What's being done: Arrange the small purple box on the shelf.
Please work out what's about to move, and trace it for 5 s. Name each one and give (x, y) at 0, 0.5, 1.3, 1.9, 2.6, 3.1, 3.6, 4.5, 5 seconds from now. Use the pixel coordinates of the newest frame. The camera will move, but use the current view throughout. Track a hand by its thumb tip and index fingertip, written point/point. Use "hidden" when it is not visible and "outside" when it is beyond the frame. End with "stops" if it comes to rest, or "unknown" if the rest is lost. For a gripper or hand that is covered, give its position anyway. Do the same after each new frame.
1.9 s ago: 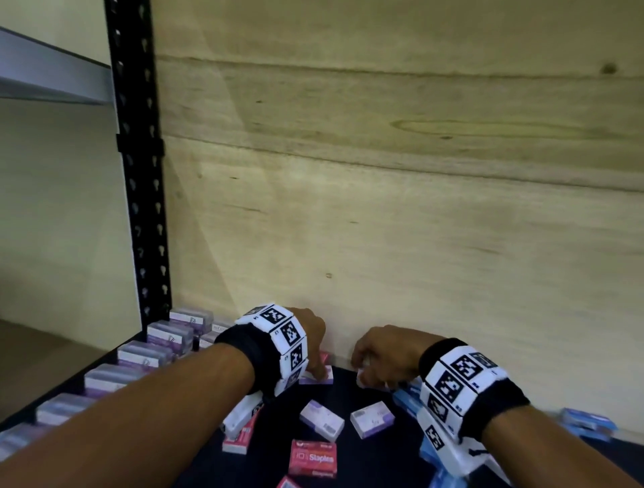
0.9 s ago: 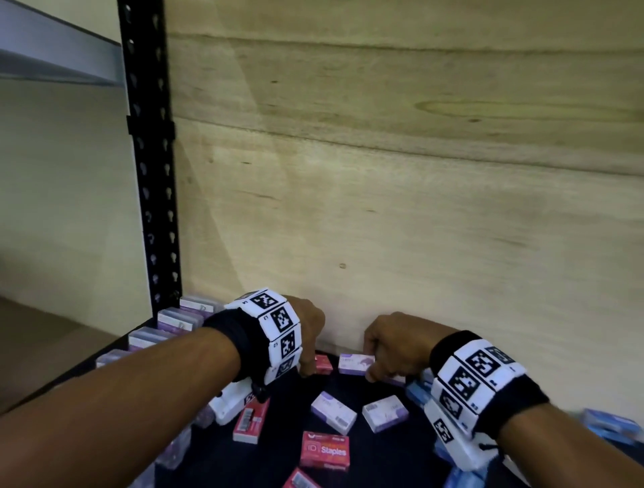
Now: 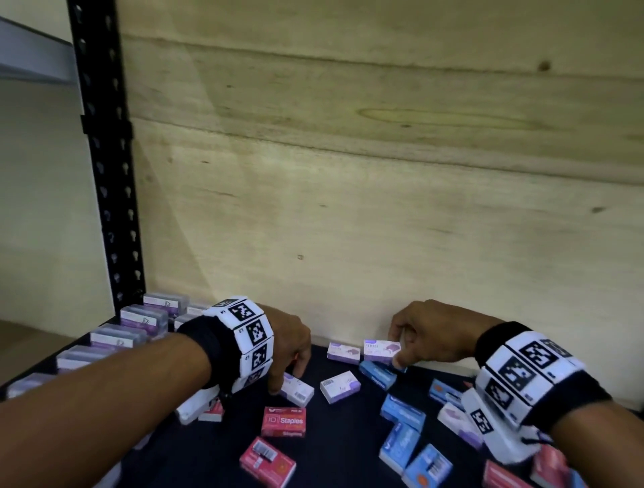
small purple box: (381, 350) (490, 374) outside outside outside stops
small purple box: (296, 389) (364, 384) (611, 411) (629, 429) (637, 427) (643, 425) stops
small purple box: (340, 386) (340, 386) hidden hidden hidden hidden hidden (351, 387) (392, 363)
left hand: (276, 389)/(294, 375) (353, 382)/(357, 363) (587, 408)/(582, 384) (583, 415)/(588, 405) unknown
right hand: (390, 363)/(391, 343) (504, 391)/(503, 370) outside outside outside outside (605, 422)/(622, 415) (370, 396)/(350, 369) (404, 379)/(400, 355)

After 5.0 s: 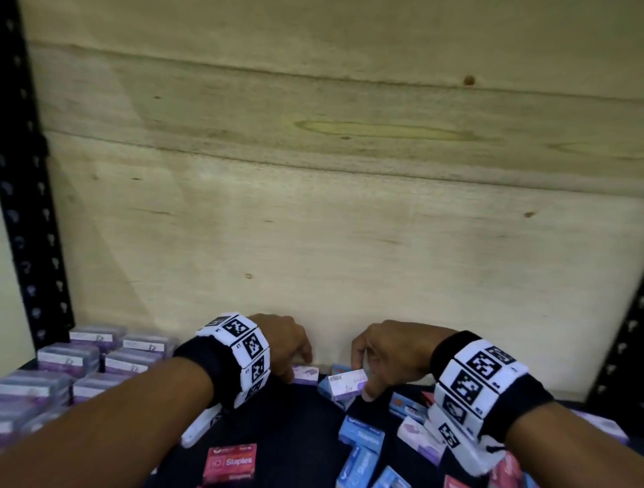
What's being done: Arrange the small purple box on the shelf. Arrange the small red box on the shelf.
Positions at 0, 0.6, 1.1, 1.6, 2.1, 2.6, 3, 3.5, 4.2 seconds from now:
small purple box: (348, 382) (361, 387) (491, 373) outside (631, 453) (629, 455) (636, 461) stops
small purple box: (304, 374) (295, 389) (375, 378) (562, 426) (558, 428) (546, 429) stops
left hand: (295, 377)/(314, 355) (280, 394)/(300, 378) (370, 389)/(371, 365) (554, 435)/(550, 406) (535, 433)/(546, 414) (516, 418)/(512, 391) (439, 404)/(434, 380) (316, 434)/(314, 408) (176, 440)/(181, 417)
right hand: (360, 399)/(356, 372) (374, 403)/(371, 379) (502, 392)/(509, 373) outside outside/(641, 439) outside/(641, 438) (595, 437)/(607, 429) (443, 442)/(442, 421) (307, 439)/(312, 417)

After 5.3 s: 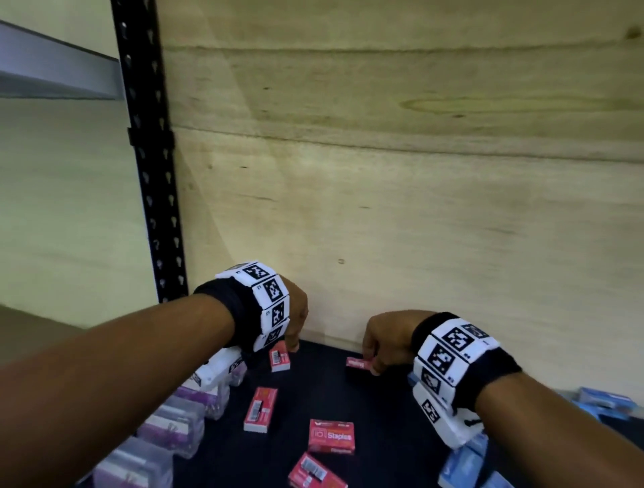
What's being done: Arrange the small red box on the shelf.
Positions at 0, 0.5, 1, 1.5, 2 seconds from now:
small red staples box: (358, 363) (372, 361) (374, 362) (379, 361) (362, 360)
small red staples box: (280, 356) (291, 362) (302, 368) (313, 366) (313, 357)
left hand: (298, 343)/(292, 329) (296, 362)/(304, 346) (298, 358)/(310, 350) (295, 357)/(322, 355) (301, 351)/(305, 342)
right hand: (373, 370)/(372, 361) (383, 352)/(378, 353) (397, 355)/(388, 360) (374, 356)/(377, 349) (363, 369)/(371, 355)

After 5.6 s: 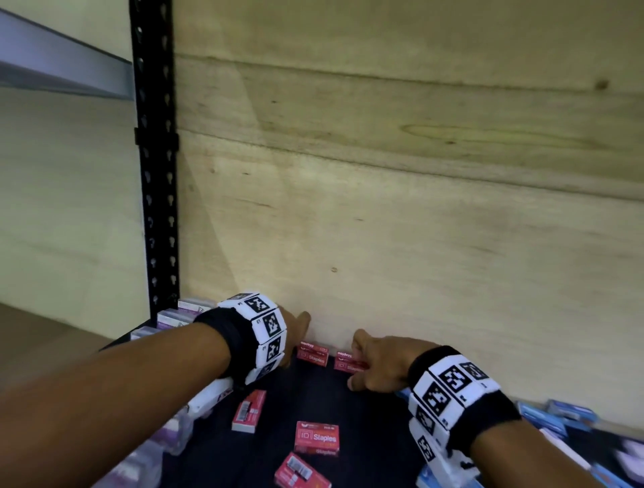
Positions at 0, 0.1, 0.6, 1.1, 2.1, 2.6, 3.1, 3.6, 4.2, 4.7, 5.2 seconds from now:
small red staples box: (249, 411) (249, 411) (278, 400) (307, 390) (306, 368) (303, 373) (314, 375) (311, 369) stops
small red staples box: (317, 438) (317, 438) (314, 437) (357, 401) (356, 389) (352, 385) (345, 383) (349, 377) (347, 378) (350, 379) (351, 381)
left hand: (285, 354)/(297, 323) (279, 365)/(284, 349) (257, 428)/(259, 411) (295, 384)/(312, 379) (298, 363)/(326, 356) (288, 365)/(291, 347) (302, 367)/(309, 350) (293, 360)/(303, 343) (288, 362)/(296, 347) (290, 363)/(294, 352) (296, 369)/(294, 368)
right hand: (349, 385)/(360, 362) (349, 388)/(363, 373) (329, 459)/(331, 430) (374, 418)/(367, 389) (374, 395)/(377, 384) (371, 390)/(377, 381) (358, 384)/(360, 371) (363, 380)/(371, 372) (361, 381)/(368, 372) (360, 392)/(369, 373) (371, 399)/(378, 386)

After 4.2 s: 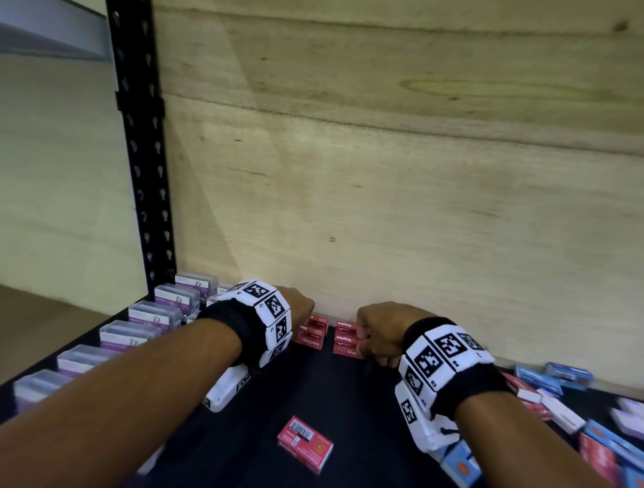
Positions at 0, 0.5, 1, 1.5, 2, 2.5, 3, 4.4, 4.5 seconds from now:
small red staples box: (305, 444) (305, 444) (305, 444) (310, 447) (309, 454) (307, 433) (288, 422) (302, 363) (302, 363)
small red staples box: hidden hidden outside outside outside (459, 448) (402, 461) (357, 381) (355, 379)
left hand: (288, 333)/(296, 318) (290, 333)/(294, 322) (296, 338)/(294, 337) (289, 472)/(314, 427) (283, 475)/(306, 437) (289, 417)/(302, 417) (269, 420)/(284, 407) (285, 348)/(286, 334) unknown
right hand: (361, 349)/(368, 340) (359, 359)/(369, 342) (371, 365)/(377, 353) (497, 450)/(508, 438) outside (496, 459)/(485, 465) (420, 486)/(393, 427) (370, 381)/(370, 369) (368, 378)/(369, 365)

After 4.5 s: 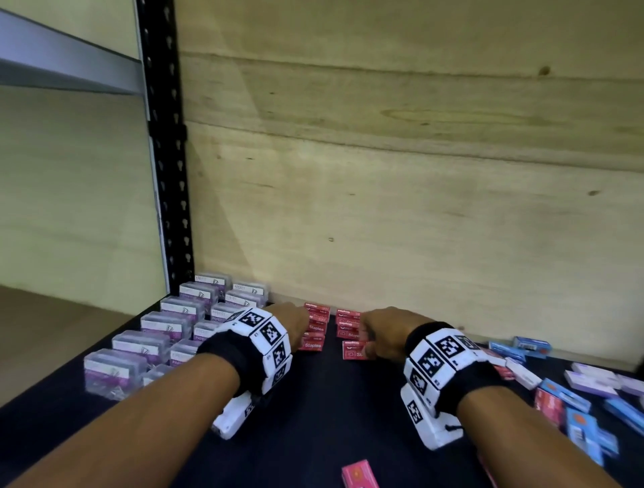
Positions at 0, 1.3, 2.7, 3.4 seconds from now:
small red staples box: (359, 476) (359, 476) (363, 481) (355, 444)
small red staples box: hidden hidden (499, 466) (449, 420)
right hand: (365, 350)/(365, 341) (357, 355)/(362, 338) (493, 459)/(517, 451) (446, 451)/(449, 421)

